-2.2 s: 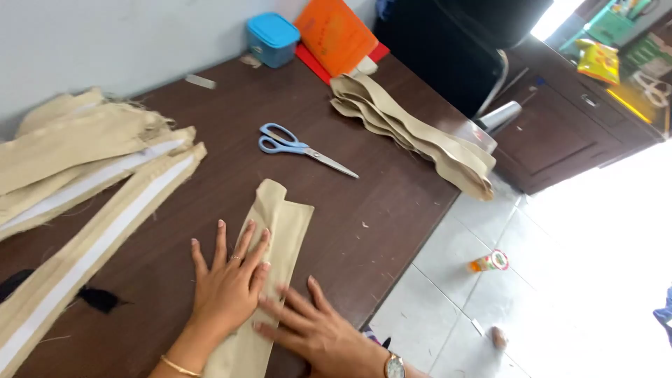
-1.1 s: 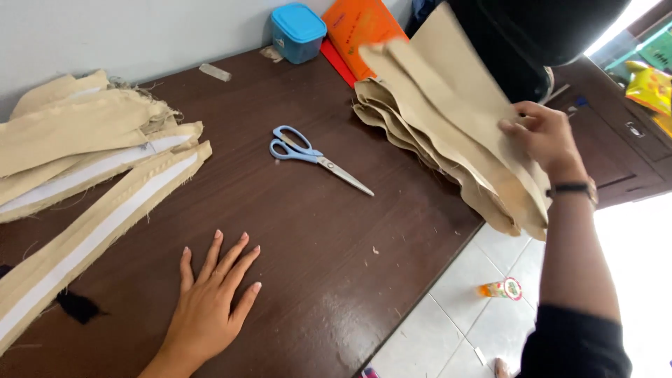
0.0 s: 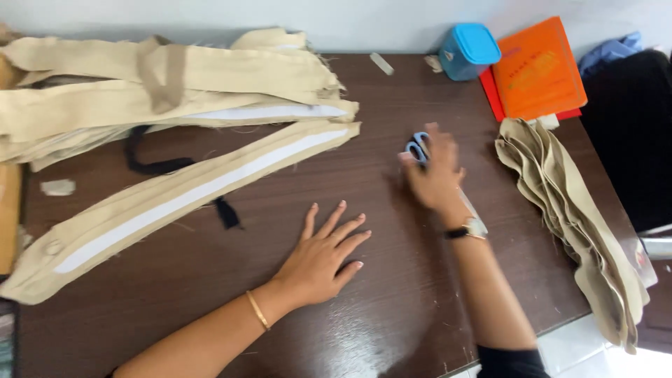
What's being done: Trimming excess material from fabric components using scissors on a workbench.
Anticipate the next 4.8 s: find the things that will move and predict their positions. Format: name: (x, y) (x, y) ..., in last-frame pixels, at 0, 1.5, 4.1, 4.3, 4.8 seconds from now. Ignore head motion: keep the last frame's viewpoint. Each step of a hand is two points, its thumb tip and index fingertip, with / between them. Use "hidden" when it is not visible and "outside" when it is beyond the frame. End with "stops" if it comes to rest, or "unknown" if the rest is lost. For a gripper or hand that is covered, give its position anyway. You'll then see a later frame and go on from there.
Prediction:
blue-handled scissors: (441, 178) (459, 311) (382, 364) (378, 372) outside
beige fabric strip with white band: (189, 197) (220, 176) (201, 246) (206, 252) (199, 276)
left hand: (359, 266)/(369, 236) (185, 185)/(169, 180) (282, 278)/(284, 249) (299, 306)/(309, 261) (273, 316)/(301, 243)
right hand: (403, 157)/(432, 126) (456, 350)/(472, 342) outside outside outside

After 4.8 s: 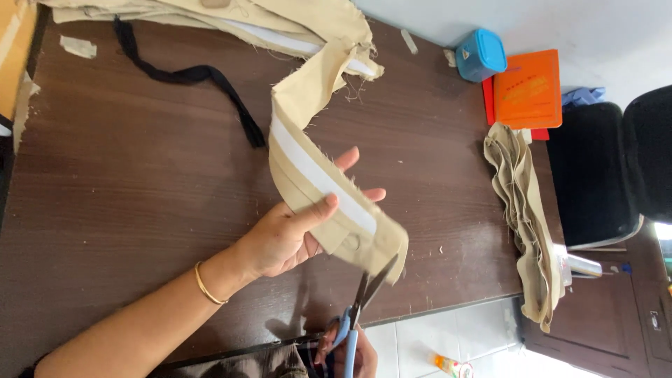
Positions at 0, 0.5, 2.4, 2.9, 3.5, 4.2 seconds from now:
left hand: (336, 199)/(353, 154) (334, 195)/(348, 144) (347, 193)/(366, 159) (352, 208)/(373, 174) (347, 201)/(365, 164) (342, 197)/(362, 158)
right hand: (345, 366)/(326, 341) (319, 365)/(327, 346) (310, 347)/(323, 354) (321, 358)/(328, 352) (320, 359)/(328, 350) (310, 343)/(322, 352)

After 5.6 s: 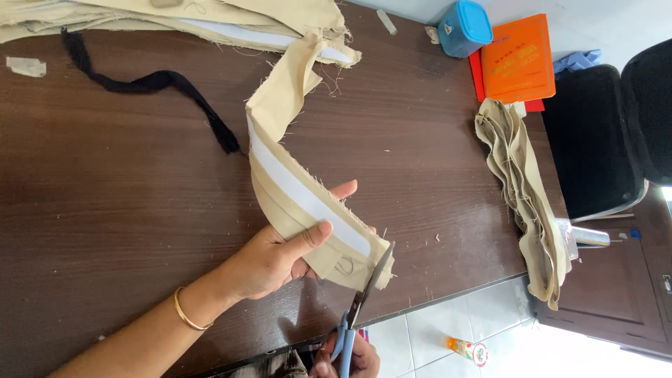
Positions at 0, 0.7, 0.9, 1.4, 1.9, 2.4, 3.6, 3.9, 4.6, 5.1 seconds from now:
blue-handled scissors: (355, 310) (352, 310) (349, 309) (355, 316) (355, 315) (354, 322) (354, 336) (357, 338) (362, 344) (355, 337)
beige fabric strip with white band: (268, 152) (272, 150) (271, 149) (283, 155) (282, 157) (284, 160) (289, 162) (291, 164) (296, 168) (302, 173)
left hand: (329, 225)/(354, 187) (334, 230)/(360, 196) (332, 228)/(359, 196) (334, 244)/(366, 214) (330, 242)/(363, 212) (329, 244)/(363, 216) (320, 255)/(354, 226) (317, 258)/(352, 228) (318, 262)/(354, 229) (322, 268)/(357, 239)
right hand: (315, 357)/(323, 354) (311, 346)/(317, 357) (306, 347)/(314, 360) (323, 377)/(324, 356) (320, 363)/(327, 360) (320, 363)/(327, 366) (324, 377)/outside outside outside outside/(341, 377)

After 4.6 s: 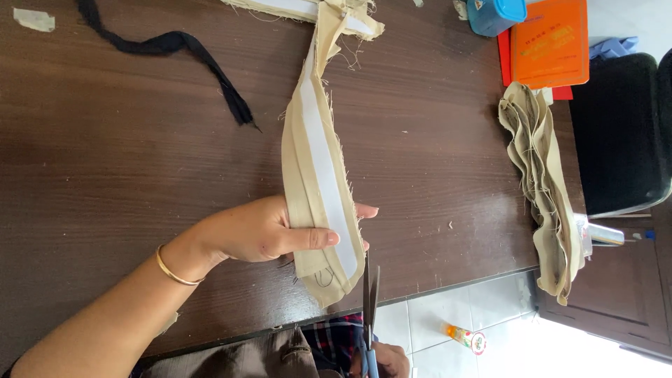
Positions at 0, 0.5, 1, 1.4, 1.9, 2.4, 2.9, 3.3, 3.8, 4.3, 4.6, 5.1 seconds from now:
blue-handled scissors: (369, 328) (362, 321) (366, 318) (429, 289) (408, 318) (386, 349) (367, 259) (347, 248) (355, 252) stops
beige fabric strip with white band: (314, 142) (320, 148) (320, 146) (358, 173) (302, 216) (297, 256) (320, 273) (307, 264) (297, 268) (297, 270) (294, 270) (299, 267)
left hand: (334, 242)/(372, 211) (337, 249)/(374, 221) (337, 250)/(373, 218) (372, 286)/(388, 268) (313, 146)/(315, 138) (291, 138)/(279, 125) (323, 187)/(323, 170) (328, 187)/(323, 185) (325, 183)/(290, 215) (325, 182)/(299, 211) (325, 187)/(289, 227) (329, 189)/(288, 225)
right hand: (346, 375)/(353, 369) (338, 369)/(346, 359) (333, 360)/(349, 363) (361, 319)/(380, 313) unknown

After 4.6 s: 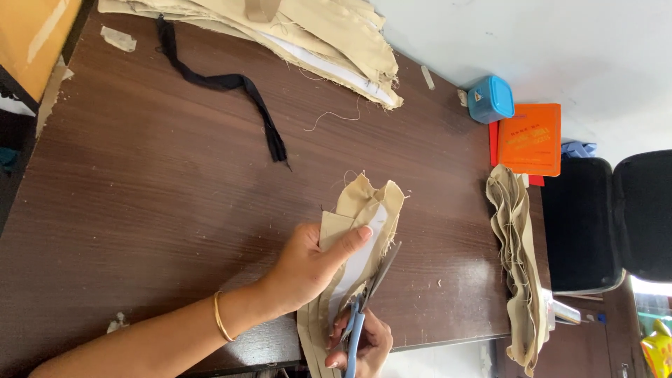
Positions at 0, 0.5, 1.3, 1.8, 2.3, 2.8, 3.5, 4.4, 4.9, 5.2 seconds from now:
blue-handled scissors: (363, 300) (364, 298) (368, 312) (375, 303) (374, 300) (413, 332) (438, 328) (438, 335) (444, 335) (448, 333)
beige fabric strip with white band: (330, 305) (333, 302) (338, 310) (340, 315) (344, 318) (369, 332) (362, 348) (366, 351) (357, 344) (359, 343)
left hand: (367, 235)/(329, 264) (369, 237)/(327, 263) (372, 247)/(339, 274) (377, 256)/(340, 284) (377, 256)/(341, 283) (424, 248)/(409, 268) (454, 278)/(418, 290) (458, 282)/(404, 291) (454, 283)/(416, 299) (454, 279)/(407, 290)
right hand: (330, 365)/(335, 331) (329, 354)/(337, 336) (337, 366)/(338, 345) (339, 355)/(345, 340) (334, 332)/(349, 341) outside/(366, 363) outside/(394, 357) outside/(408, 373) (414, 376)/(430, 377) (421, 374)/(440, 377)

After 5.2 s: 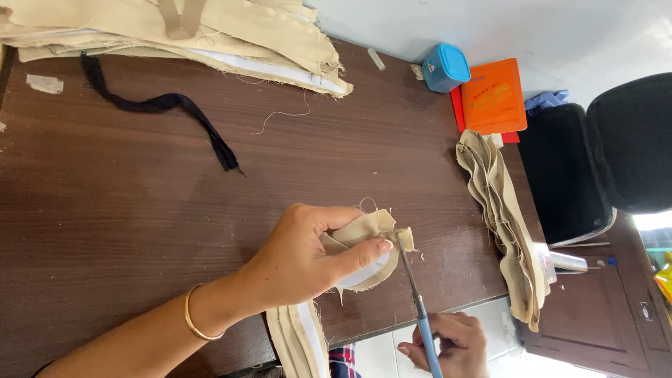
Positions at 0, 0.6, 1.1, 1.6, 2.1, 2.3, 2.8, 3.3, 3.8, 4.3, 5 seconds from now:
blue-handled scissors: (419, 302) (421, 305) (423, 301) (424, 307) (423, 296) (435, 266) (470, 269) (393, 240) (350, 329) (474, 243) (404, 246)
beige fabric strip with white band: (295, 325) (299, 331) (296, 330) (300, 333) (304, 332) (310, 318) (347, 319) (197, 185) (179, 164) (285, 283) (243, 180)
left hand: (384, 246)/(338, 266) (387, 261)/(383, 271) (388, 260)/(351, 278) (390, 268)/(396, 272) (392, 262)/(361, 285) (372, 221)/(329, 245) (411, 332)/(425, 263) (235, 229)/(254, 211) (200, 158)/(226, 171) (273, 296)/(281, 269) (328, 255)/(311, 282)
right hand: (395, 347)/(418, 347) outside/(420, 349) (405, 349)/(424, 343) (414, 377)/(425, 352) (402, 349)/(417, 340) (430, 332)/(413, 301) (413, 288)/(433, 277) (377, 272)/(395, 288) (350, 375)/(355, 376) (412, 267)/(424, 241) (345, 276)/(364, 295)

